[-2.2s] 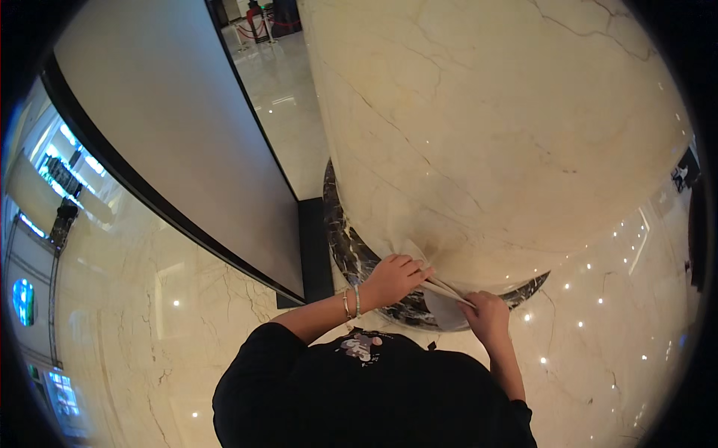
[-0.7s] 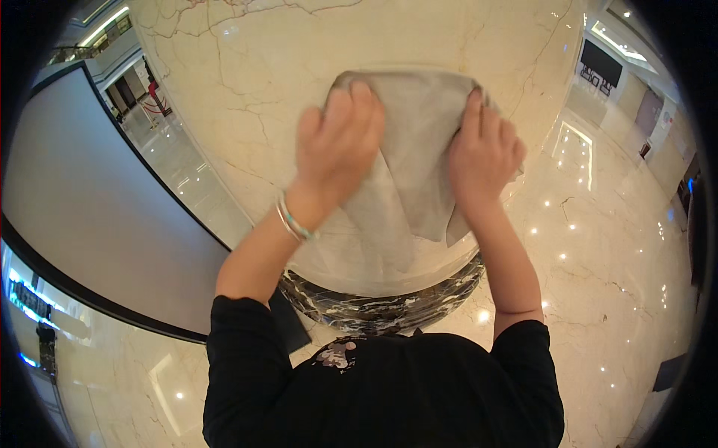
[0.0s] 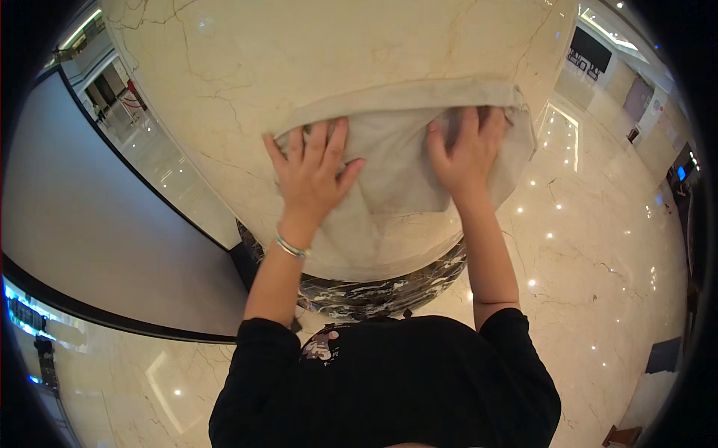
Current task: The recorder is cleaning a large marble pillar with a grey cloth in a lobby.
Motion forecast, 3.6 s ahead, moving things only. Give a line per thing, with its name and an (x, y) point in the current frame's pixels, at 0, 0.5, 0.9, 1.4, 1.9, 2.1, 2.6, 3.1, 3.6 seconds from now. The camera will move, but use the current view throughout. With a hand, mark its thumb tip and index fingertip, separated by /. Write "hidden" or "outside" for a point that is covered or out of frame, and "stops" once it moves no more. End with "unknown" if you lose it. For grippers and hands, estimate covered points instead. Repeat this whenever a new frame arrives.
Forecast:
grey cleaning cloth: (395, 151) (398, 141) (403, 138) (402, 116) (394, 145) (392, 149) (394, 85) (378, 133) (357, 60)
left hand: (360, 159)/(340, 120) (390, 159)/(364, 118) (376, 148)/(343, 103) (346, 100)/(327, 47) (347, 152)/(320, 110) (349, 148)/(316, 110) (323, 40)/outside (335, 121)/(305, 71) (336, 40)/outside
right hand: (433, 126)/(457, 96) (433, 104)/(461, 62) (422, 110)/(452, 66) (420, 77)/(460, 29) (402, 133)/(433, 93) (404, 134)/(431, 95) (405, 52)/outside (396, 128)/(426, 80) (416, 21)/outside

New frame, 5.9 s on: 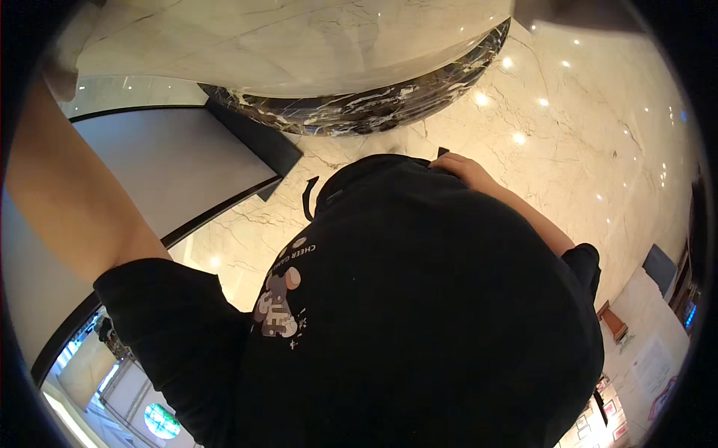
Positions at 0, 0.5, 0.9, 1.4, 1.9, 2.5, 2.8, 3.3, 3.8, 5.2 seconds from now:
right hand: (441, 181)/(429, 165) (430, 173)/(421, 162) (419, 114)/(394, 96) unknown

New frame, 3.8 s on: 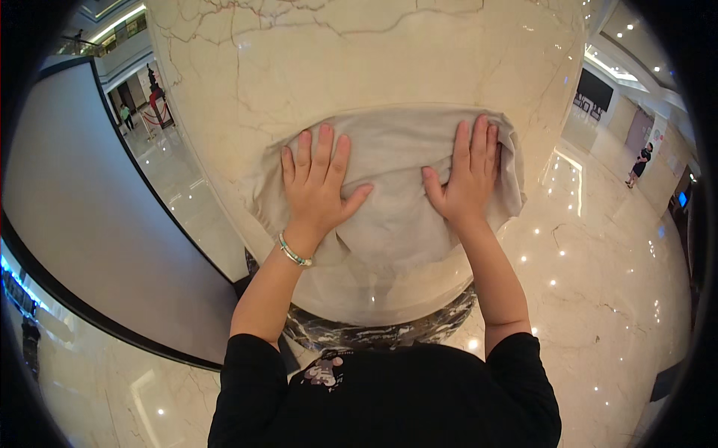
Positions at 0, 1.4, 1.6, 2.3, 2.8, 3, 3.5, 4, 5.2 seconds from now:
grey cleaning cloth: (393, 181) (391, 222) (388, 144) (385, 224) (383, 154) (381, 156) (381, 253) (383, 195) (386, 202)
left hand: (365, 179)/(341, 130) (370, 216)/(354, 171) (372, 128)/(356, 55) (364, 222)/(344, 186) (362, 141)/(346, 87) (360, 145)/(337, 90) (362, 250)/(345, 220) (368, 173)/(355, 128) (366, 187)/(351, 142)
right hand: (425, 162)/(461, 117) (419, 204)/(446, 166) (435, 126)/(470, 73) (416, 208)/(447, 174) (423, 137)/(462, 84) (424, 142)/(464, 94) (409, 239)/(429, 212) (416, 183)/(455, 141) (425, 187)/(460, 145)

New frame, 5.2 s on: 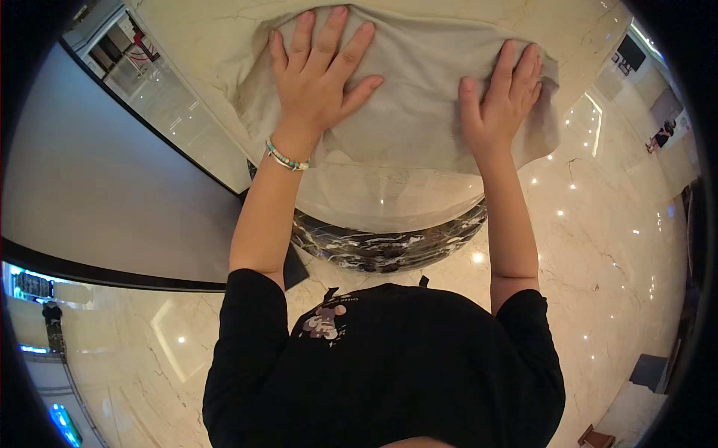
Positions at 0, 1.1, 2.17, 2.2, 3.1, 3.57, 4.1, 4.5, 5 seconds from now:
grey cleaning cloth: (404, 95) (398, 108) (392, 116) (392, 117) (392, 148) (387, 155) (385, 181) (386, 116) (385, 190)
left hand: (379, 77)/(360, 25) (373, 96)/(361, 51) (369, 99)/(357, 54) (371, 95)/(357, 51) (369, 140)/(350, 100) (369, 148)/(348, 113) (363, 173)/(347, 145) (373, 108)/(341, 59) (361, 191)/(351, 167)
right hand: (454, 83)/(499, 43) (440, 96)/(494, 62) (434, 111)/(469, 76) (435, 108)/(472, 74) (413, 134)/(464, 98) (415, 146)/(456, 115) (407, 172)/(438, 142) (421, 108)/(476, 70) (408, 181)/(432, 157)

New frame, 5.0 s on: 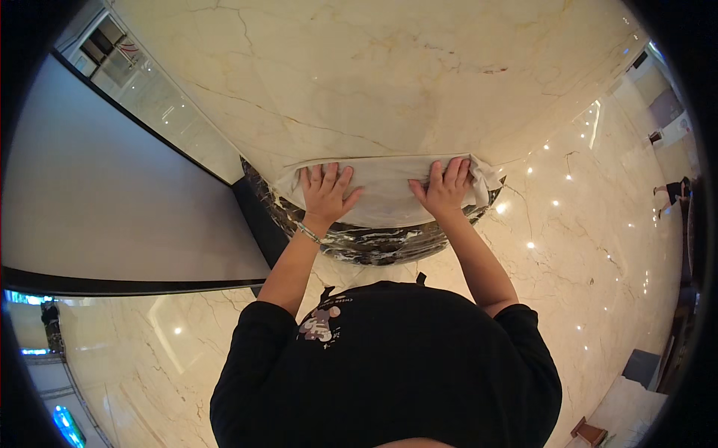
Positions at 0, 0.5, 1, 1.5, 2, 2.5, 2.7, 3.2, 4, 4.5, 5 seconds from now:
grey cleaning cloth: (385, 190) (396, 112) (386, 188) (393, 177) (475, 108) (457, 175) (461, 178) (537, 107) (506, 137) (510, 135) (536, 93)
left hand: (360, 190)/(350, 166) (376, 98)/(345, 46) (361, 180)/(352, 157) (365, 172)/(357, 144) (449, 104)/(429, 45) (426, 173)/(406, 148) (436, 189)/(418, 162) (520, 75)/(529, 24) (482, 126)/(475, 83) (491, 118)/(496, 76) (529, 70)/(540, 24)
right hand: (408, 180)/(435, 157) (434, 98)/(498, 57) (409, 176)/(442, 153) (420, 161)/(455, 136) (502, 99)/(555, 70) (472, 167)/(486, 146) (483, 168)/(493, 146) (554, 86)/(591, 61) (538, 126)/(551, 110) (513, 130)/(547, 96) (544, 87)/(582, 63)

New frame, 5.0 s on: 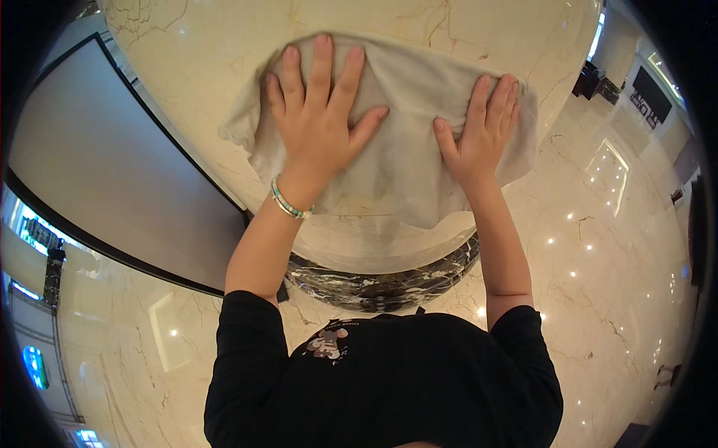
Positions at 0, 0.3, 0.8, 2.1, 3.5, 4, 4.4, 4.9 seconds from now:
grey cleaning cloth: (395, 129) (397, 177) (404, 115) (398, 118) (394, 193) (398, 111) (397, 91) (401, 132)
left hand: (381, 107)/(360, 56) (380, 163)/(359, 125) (392, 90)/(363, 26) (386, 91)/(351, 25) (374, 194)/(349, 160) (384, 91)/(346, 22) (391, 78)/(353, 7) (384, 123)/(351, 63)
right hand: (431, 122)/(476, 80) (424, 161)/(455, 129) (444, 90)/(489, 44) (432, 95)/(473, 47) (419, 180)/(450, 146) (445, 83)/(492, 35) (454, 68)/(504, 22) (440, 105)/(484, 59)

